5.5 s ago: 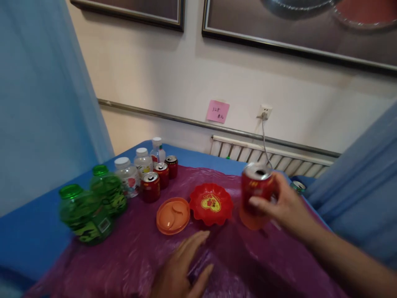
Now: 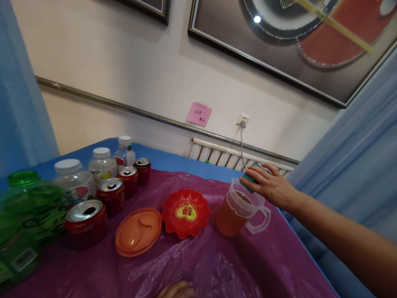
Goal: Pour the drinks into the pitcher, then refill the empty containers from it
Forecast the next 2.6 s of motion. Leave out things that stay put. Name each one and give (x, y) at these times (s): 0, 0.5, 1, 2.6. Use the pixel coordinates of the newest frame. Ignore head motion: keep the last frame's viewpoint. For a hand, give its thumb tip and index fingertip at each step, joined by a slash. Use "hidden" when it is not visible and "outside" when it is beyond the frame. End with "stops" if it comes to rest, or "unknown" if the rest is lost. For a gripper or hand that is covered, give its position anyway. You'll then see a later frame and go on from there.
green drink can: (252, 176) (254, 180) (240, 220) (48, 288)
right hand: (253, 185)/(241, 183) (259, 183)/(246, 177) (238, 216)/(243, 193) unknown

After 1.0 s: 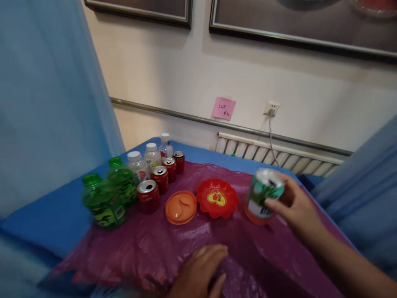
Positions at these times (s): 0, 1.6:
green drink can: (264, 195) (135, 223)
left hand: (218, 275)/(226, 255) (191, 229)/(186, 207)

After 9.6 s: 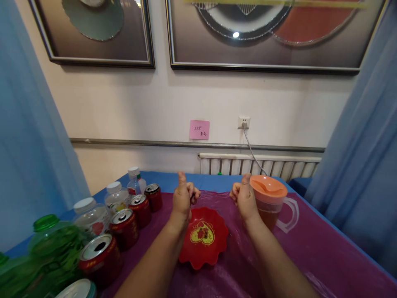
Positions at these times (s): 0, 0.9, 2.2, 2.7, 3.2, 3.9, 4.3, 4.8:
green drink can: (76, 291) (76, 291) (76, 291) (76, 291) (76, 291) outside (150, 277) (217, 237)
left hand: (180, 170)/(190, 198) (184, 172)/(192, 198) (253, 248)/(244, 276) outside outside outside/(62, 287) unknown

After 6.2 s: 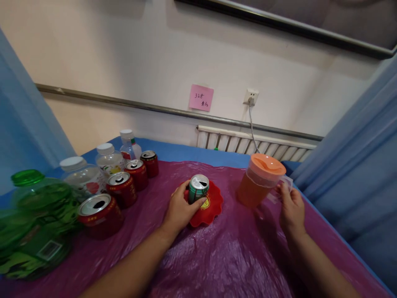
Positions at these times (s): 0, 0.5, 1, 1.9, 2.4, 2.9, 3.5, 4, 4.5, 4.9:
orange pitcher lid: (268, 165) (268, 164) (279, 153) (236, 162) (233, 164) (230, 169) (227, 172) stops
clear plastic pitcher: (257, 185) (258, 185) (270, 175) (244, 187) (241, 191) (242, 196) (242, 198) stops
right hand: (284, 185)/(282, 186) (290, 177)/(286, 191) (312, 163)/(306, 180) (265, 155)/(265, 164) (260, 157)/(261, 165) (256, 160)/(258, 166) (253, 162)/(256, 167) (251, 162)/(256, 169) (250, 163)/(255, 171) (249, 164)/(254, 172)

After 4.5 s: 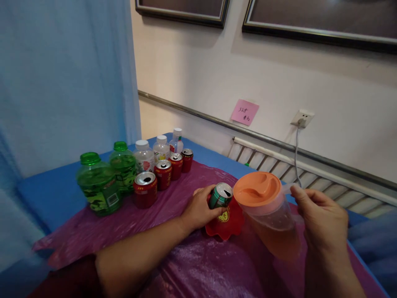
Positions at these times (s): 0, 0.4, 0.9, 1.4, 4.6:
left hand: (224, 211)/(221, 188) (225, 211)/(221, 188) (225, 211)/(221, 189) (226, 211)/(221, 189) (228, 220)/(223, 197)

